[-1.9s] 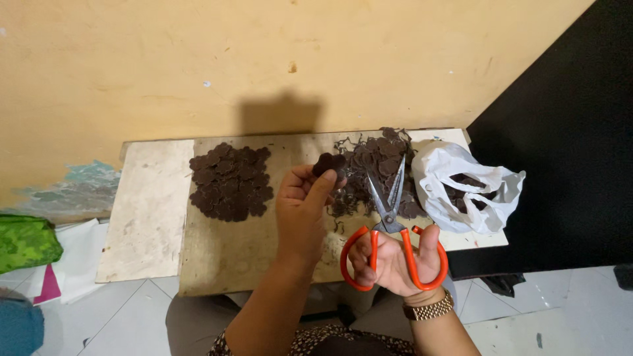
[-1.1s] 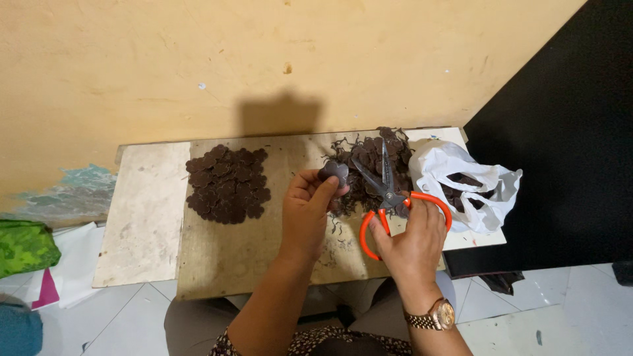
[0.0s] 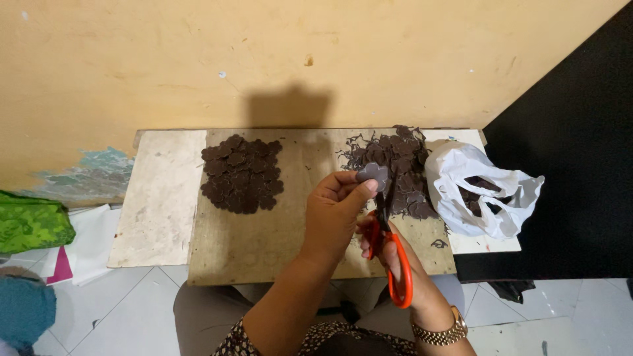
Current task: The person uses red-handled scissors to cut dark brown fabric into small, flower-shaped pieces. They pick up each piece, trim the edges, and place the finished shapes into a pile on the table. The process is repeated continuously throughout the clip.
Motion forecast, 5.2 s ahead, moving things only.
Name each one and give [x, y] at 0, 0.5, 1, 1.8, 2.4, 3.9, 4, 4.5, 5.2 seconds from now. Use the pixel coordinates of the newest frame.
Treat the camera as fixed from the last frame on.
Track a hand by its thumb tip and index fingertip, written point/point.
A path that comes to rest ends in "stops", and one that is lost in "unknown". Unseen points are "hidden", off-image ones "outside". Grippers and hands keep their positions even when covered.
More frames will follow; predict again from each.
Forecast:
orange-red handled scissors: [384, 225] [389, 219] [391, 221] [392, 223] [392, 224] [387, 232] [387, 233] [386, 231] [392, 236]
brown flower-shaped fabric piece: [373, 177] [378, 180] [380, 183] [377, 188] [374, 189] [372, 196] [372, 196] [370, 196] [361, 173]
left hand: [371, 184]/[365, 179] [375, 188]/[368, 183] [376, 191]/[369, 187] [375, 195]/[369, 192] [374, 195]/[367, 190] [375, 204]/[366, 184] [376, 204]/[366, 184] [374, 203]/[364, 184] [358, 182]/[349, 167]
right hand: [393, 241]/[359, 221] [398, 232]/[364, 228] [402, 234]/[369, 237] [394, 236]/[376, 247] [389, 235]/[379, 247] [389, 241]/[371, 249] [389, 241]/[372, 248] [383, 240]/[372, 248] [433, 244]/[367, 254]

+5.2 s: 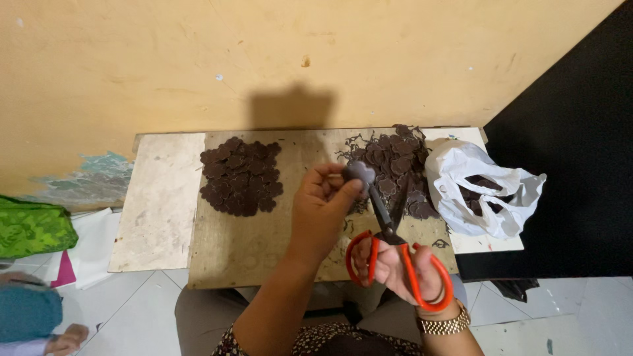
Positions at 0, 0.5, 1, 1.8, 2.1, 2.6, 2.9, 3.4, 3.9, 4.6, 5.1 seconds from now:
orange-red handled scissors: [391, 238] [421, 220] [405, 223] [387, 240] [392, 239] [397, 244] [395, 246] [394, 247] [393, 246] [394, 243] [383, 244]
brown flower-shaped fabric piece: [358, 175] [340, 165] [348, 168] [375, 192] [379, 199] [379, 205] [379, 208] [376, 209] [379, 209] [377, 206] [365, 193]
left hand: [355, 184]/[347, 169] [337, 173]/[328, 161] [344, 177]/[338, 167] [371, 201]/[362, 194] [376, 206]/[366, 196] [378, 211]/[371, 202] [379, 214]/[372, 206] [377, 214]/[370, 207] [377, 214]/[370, 206] [377, 210]/[370, 201] [365, 198]/[358, 190]
right hand: [432, 246]/[366, 256] [440, 223]/[413, 253] [385, 226]/[387, 234] [386, 245]/[358, 234] [391, 241]/[362, 240] [391, 249]/[377, 254] [398, 255]/[377, 258] [398, 257]/[382, 265] [400, 260]/[374, 256] [396, 254]/[381, 259] [372, 258]/[368, 246]

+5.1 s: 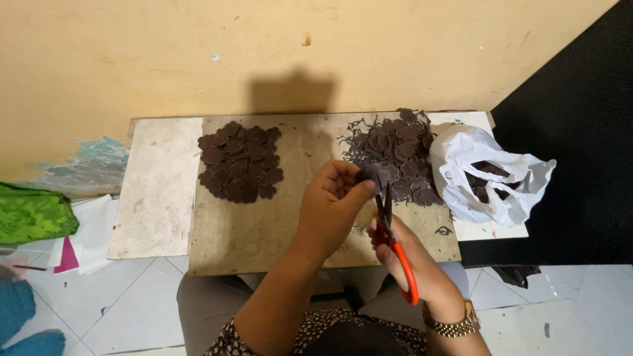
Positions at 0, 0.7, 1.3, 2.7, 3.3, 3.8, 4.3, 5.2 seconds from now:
orange-red handled scissors: [387, 232] [478, 177] [591, 141] [482, 179] [543, 167] [530, 165] [555, 139] [422, 220]
brown flower-shaped fabric piece: [369, 180] [364, 175] [377, 178] [384, 181] [375, 180] [379, 179] [365, 172] [337, 180]
white plastic bag of fabric pieces: [488, 176] [499, 171] [521, 153] [461, 188] [479, 189] [482, 191] [488, 191] [471, 189]
left hand: [369, 185]/[362, 177] [361, 181]/[354, 174] [374, 183]/[369, 177] [381, 188]/[375, 179] [372, 184]/[367, 176] [375, 184]/[370, 176] [363, 177]/[359, 170] [330, 186]/[329, 177]
right hand: [376, 247]/[371, 234] [452, 185]/[489, 176] [547, 142]/[562, 138] [446, 189]/[489, 182] [505, 162]/[516, 163] [505, 171]/[524, 168] [535, 149]/[556, 151] [476, 214]/[423, 252]

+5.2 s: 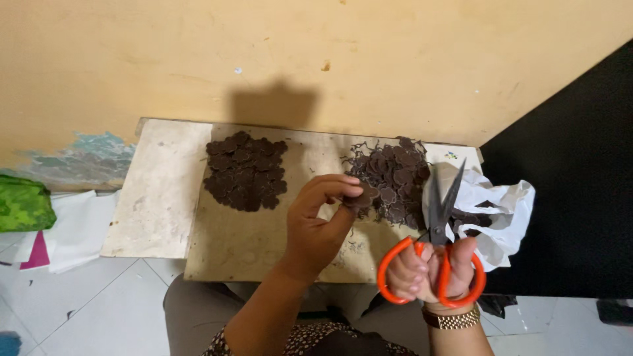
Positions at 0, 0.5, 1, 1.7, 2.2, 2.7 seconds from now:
orange-red handled scissors: [436, 237] [364, 233] [269, 246] [255, 237] [255, 237] [220, 229]
brown flower-shaped fabric piece: [360, 195] [349, 178] [377, 200] [370, 199] [384, 218] [368, 242]
left hand: [353, 200]/[354, 191] [346, 185]/[350, 182] [373, 210]/[371, 208] [363, 205]/[365, 204] [348, 233]/[337, 212] [265, 239]/[256, 221]
right hand: [478, 237]/[427, 269] [359, 247]/[364, 239] [271, 258]/[271, 239] [358, 214]/[345, 213] [392, 217]/[387, 218] [371, 240]/[372, 237]

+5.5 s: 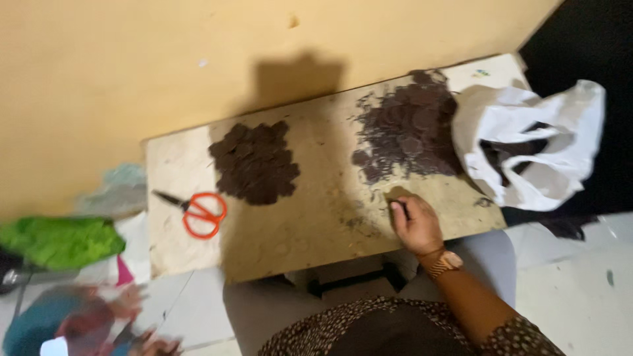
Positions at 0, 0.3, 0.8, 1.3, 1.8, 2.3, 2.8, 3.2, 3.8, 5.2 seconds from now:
large red-handled scissors: hidden [284, 234] [399, 230] [434, 237] [470, 245] [478, 225] [452, 235] [441, 251] stops
brown flower-shaped fabric piece: [398, 206] [382, 200] [382, 200] [382, 200] [387, 202] [382, 196] [405, 168] [407, 196] [419, 215] [405, 209]
left hand: [151, 330]/[143, 320] [291, 269]/[295, 257] [395, 286]/[395, 251] [349, 204]/[350, 193] [391, 214]/[382, 194] [387, 199]/[378, 181] [396, 173]/[391, 145] [393, 192]/[393, 181] [407, 207]/[394, 176] [410, 217]/[411, 217]
right hand: [396, 204]/[401, 203] [385, 203]/[388, 185] [431, 218]/[398, 196] [428, 257]/[423, 212] [505, 244]/[434, 249] [502, 238]/[440, 224] [461, 252]/[426, 209] [466, 284]/[405, 228] [444, 267]/[405, 232] [443, 277]/[409, 243]

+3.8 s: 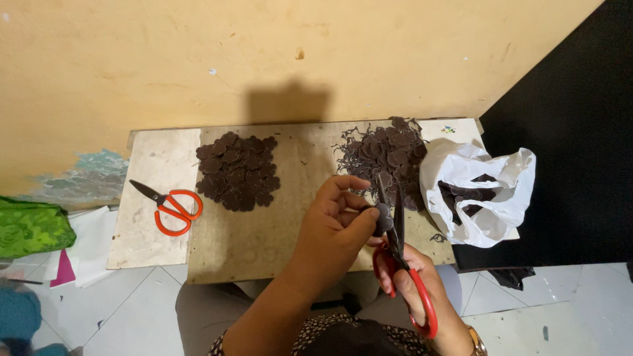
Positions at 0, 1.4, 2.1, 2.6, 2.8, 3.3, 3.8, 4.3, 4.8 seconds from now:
brown flower-shaped fabric piece: [382, 220] [371, 216] [371, 215] [367, 215] [367, 216] [371, 217] [384, 220] stops
left hand: [373, 213]/[366, 186] [374, 223]/[375, 225] [371, 217]/[376, 221] [370, 218]/[370, 225] [369, 217]/[370, 225] [369, 222]/[369, 225] [383, 224]/[380, 221] stops
right hand: [397, 268]/[369, 241] [396, 274]/[371, 252] [389, 265]/[370, 243] [386, 266]/[368, 243] [385, 264]/[368, 246] [385, 268]/[362, 235] [400, 269]/[367, 234] [401, 264]/[366, 240] [402, 262]/[363, 239]

